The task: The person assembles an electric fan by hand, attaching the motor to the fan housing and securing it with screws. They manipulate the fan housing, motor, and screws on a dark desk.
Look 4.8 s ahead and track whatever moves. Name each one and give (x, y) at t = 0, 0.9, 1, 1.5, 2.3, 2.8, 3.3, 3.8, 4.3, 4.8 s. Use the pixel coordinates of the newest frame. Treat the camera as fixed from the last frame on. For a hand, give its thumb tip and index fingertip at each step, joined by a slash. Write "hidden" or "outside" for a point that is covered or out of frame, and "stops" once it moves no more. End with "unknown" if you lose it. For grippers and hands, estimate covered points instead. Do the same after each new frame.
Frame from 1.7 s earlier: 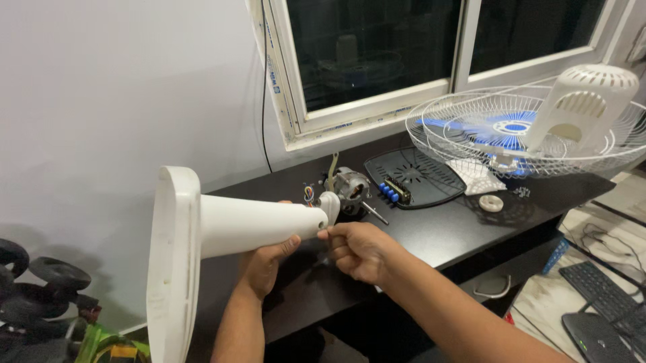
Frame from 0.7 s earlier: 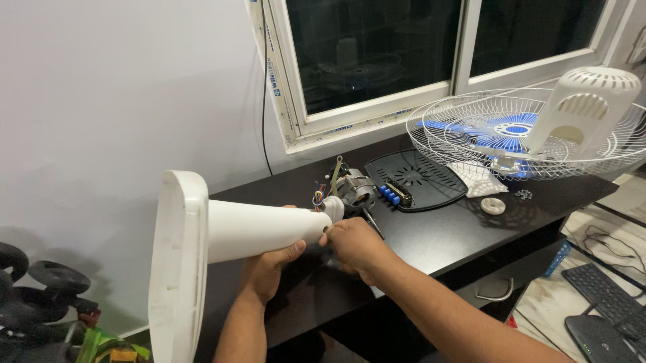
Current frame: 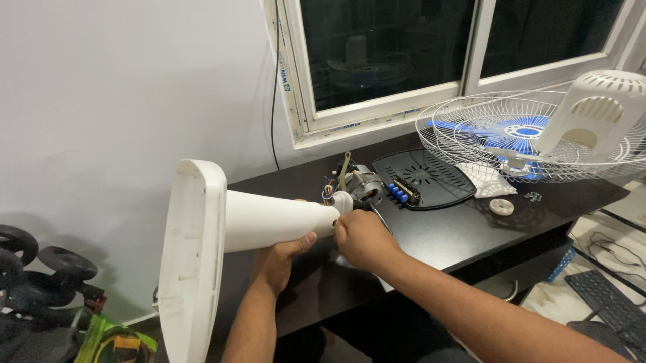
white plastic fan stand with base: (232, 226) (225, 212) (227, 212) (225, 216) (222, 220) stops
thin blue stick tool: hidden hidden hidden hidden (347, 212) (340, 218) (336, 223) (353, 217) (337, 226) (338, 224)
left hand: (312, 236)/(309, 212) (305, 229)/(304, 206) (306, 230)/(302, 205) (304, 228)/(303, 207) (300, 224)/(302, 215) (302, 230)/(300, 215) (303, 232)/(304, 218) stops
right hand: (337, 225)/(341, 237) (336, 227)/(344, 231) (335, 223)/(341, 228) (346, 223)/(336, 233) (353, 216)/(344, 213) (345, 222)/(348, 225) (340, 226)/(343, 230) (364, 217)/(366, 224) (341, 228)/(342, 231) (342, 227)/(342, 228)

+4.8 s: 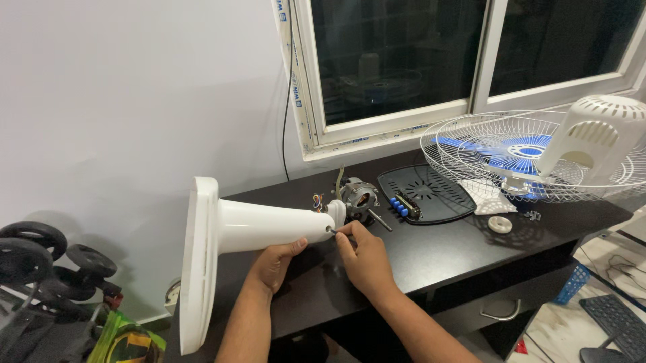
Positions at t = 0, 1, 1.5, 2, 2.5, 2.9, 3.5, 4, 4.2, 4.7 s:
left hand: (304, 241)/(304, 229) (299, 230)/(307, 223) (299, 233)/(304, 225) (302, 231)/(308, 224) (301, 228)/(303, 221) (301, 229)/(305, 222) (301, 229)/(309, 223) (296, 229)/(308, 221) (296, 227)/(308, 221) (294, 222)/(304, 218)
right hand: (338, 235)/(338, 236) (338, 235)/(343, 243) (343, 240)/(349, 243) (342, 234)/(340, 244) (339, 234)/(339, 237) (341, 233)/(343, 240) (339, 231)/(345, 240) (348, 239)/(347, 236) (349, 234)/(349, 232) (346, 231)/(348, 228)

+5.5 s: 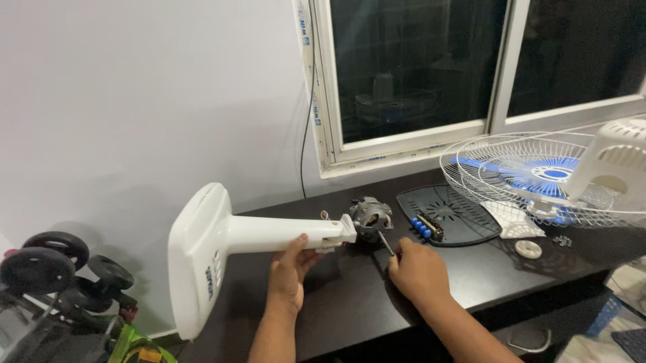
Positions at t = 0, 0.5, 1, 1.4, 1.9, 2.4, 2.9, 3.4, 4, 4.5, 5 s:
white plastic fan stand with base: (240, 237) (241, 235) (244, 238) (253, 242) (252, 247) (256, 243) (250, 240) (255, 239) (246, 247) (254, 244) (255, 243)
thin blue stick tool: (381, 251) (399, 256) stops
white wing knob bolt: (325, 249) (325, 249) (334, 246) (336, 250) (344, 247) (338, 246) (335, 253) (343, 258) (340, 248) (342, 253) (337, 254)
left hand: (304, 237)/(305, 232) (303, 235)/(306, 231) (312, 236)/(306, 232) (311, 250)/(304, 221) (323, 244)/(315, 225) (323, 244)/(316, 227) (321, 239)/(310, 225) (327, 242)/(317, 227) (316, 238)/(306, 226) (322, 241)/(312, 229) (326, 243)/(315, 230)
right hand: (392, 256)/(401, 254) (368, 260)/(379, 259) (339, 241)/(337, 258) (343, 242)/(339, 255) (336, 245)/(336, 259) (344, 236)/(322, 253) (348, 230)/(338, 247) (344, 246)/(352, 248) (347, 237)/(342, 253) (339, 251)/(349, 270) (368, 237)/(364, 254)

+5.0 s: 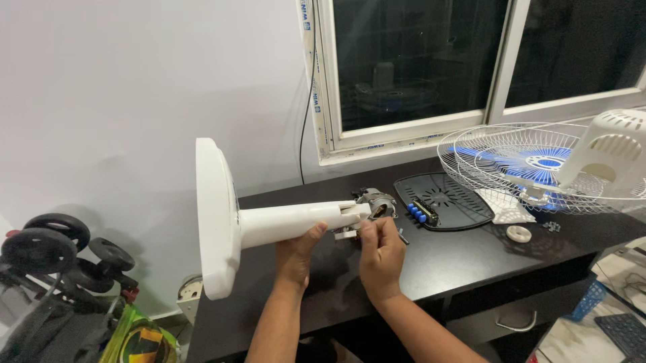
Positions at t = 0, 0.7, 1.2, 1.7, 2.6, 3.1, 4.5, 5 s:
white plastic fan stand with base: (253, 226) (243, 228) (226, 240) (202, 236) (206, 230) (212, 232) (222, 227) (227, 228)
grey metal fan motor with wires: (378, 206) (378, 206) (361, 205) (349, 213) (343, 209) (361, 205) stops
white wing knob bolt: (345, 234) (345, 234) (345, 234) (345, 234) (345, 234) (304, 227) (315, 231) (319, 232)
left hand: (325, 227)/(313, 214) (314, 222)/(301, 209) (294, 220)/(283, 210) (258, 223)/(266, 216) (269, 217)/(263, 213) (282, 218)/(272, 213) (298, 221)/(285, 212) (304, 223)/(294, 215)
right hand: (366, 221)/(362, 238) (375, 219)/(364, 231) (371, 217)/(379, 199) (360, 215)/(351, 213) (341, 210)/(353, 202) (312, 229)/(302, 253) (318, 229)/(319, 244) (314, 231)/(328, 228)

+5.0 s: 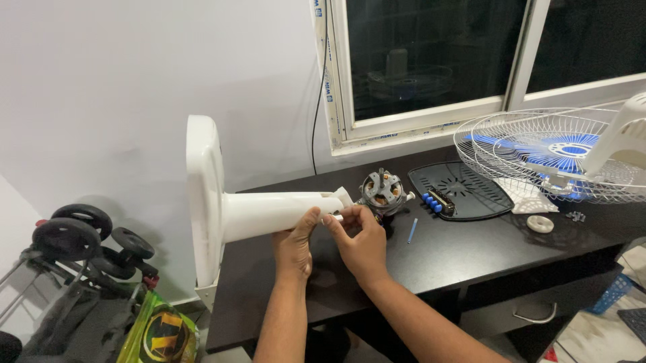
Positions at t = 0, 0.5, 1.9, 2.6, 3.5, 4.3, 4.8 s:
right hand: (326, 218)/(340, 216) (345, 208)/(342, 218) (343, 209)/(338, 217) (331, 219)/(336, 218) (325, 222)/(334, 208) (337, 215)/(344, 206) (333, 228)/(321, 215)

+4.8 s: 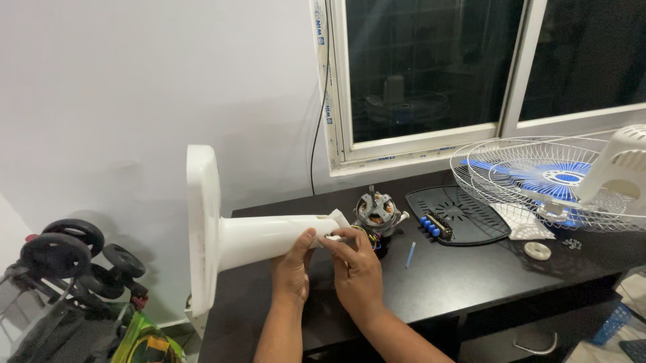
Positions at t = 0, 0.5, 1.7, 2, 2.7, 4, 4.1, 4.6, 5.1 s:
white plastic fan stand with base: (235, 241) (230, 244) (232, 245) (231, 245) (229, 247) (216, 252) (219, 252) (219, 249) (238, 224)
grey metal fan motor with wires: (376, 214) (376, 214) (376, 214) (376, 214) (376, 214) (376, 214) (376, 214) (376, 214) (388, 240)
white wing knob bolt: (332, 237) (331, 242) (334, 243) (332, 244) (334, 274) (571, 262) (570, 257) (576, 262) (576, 262)
left hand: (311, 234)/(298, 222) (312, 235)/(300, 225) (313, 236)/(298, 224) (312, 236)/(299, 224) (310, 235)/(295, 226) (292, 235)/(282, 229) (293, 234)/(284, 228) (289, 232)/(282, 228) (289, 229)/(293, 227)
right hand: (333, 252)/(322, 239) (322, 253)/(333, 256) (332, 248)/(335, 245) (328, 251)/(334, 240) (326, 280)/(324, 262) (576, 265)/(581, 260) (578, 257)/(580, 251) (442, 227)/(440, 205) (389, 272)/(395, 218)

